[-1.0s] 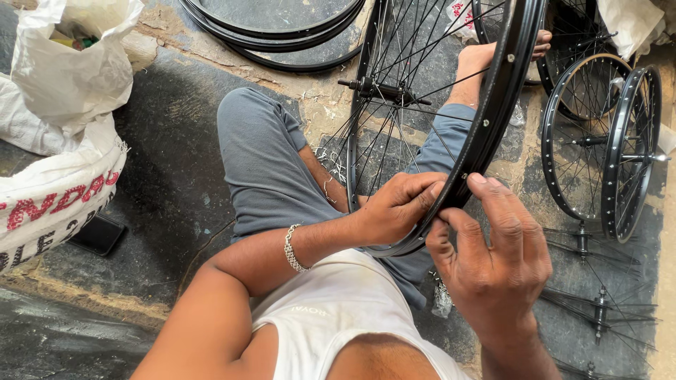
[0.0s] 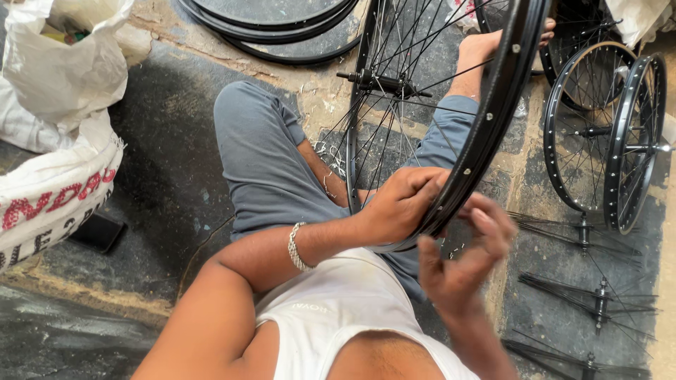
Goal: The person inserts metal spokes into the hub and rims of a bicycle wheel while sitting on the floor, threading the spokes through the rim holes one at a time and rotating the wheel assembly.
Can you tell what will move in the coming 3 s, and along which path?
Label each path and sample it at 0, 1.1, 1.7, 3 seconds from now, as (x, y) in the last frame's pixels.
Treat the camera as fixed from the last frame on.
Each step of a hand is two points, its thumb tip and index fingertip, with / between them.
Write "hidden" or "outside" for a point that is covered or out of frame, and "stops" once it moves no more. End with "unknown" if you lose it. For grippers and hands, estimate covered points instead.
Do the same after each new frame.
black bicycle wheel being laced: (444, 95) (456, 98) (458, 103) (442, 104)
thin metal spoke: hidden hidden (370, 104) (399, 141)
left hand: (448, 180)/(455, 197) (362, 121)/(352, 113) (364, 124)/(352, 126) (399, 147)/(402, 161)
right hand: (418, 235)/(471, 213) (432, 215)/(458, 187) (447, 200)/(471, 176) (425, 209)/(430, 180)

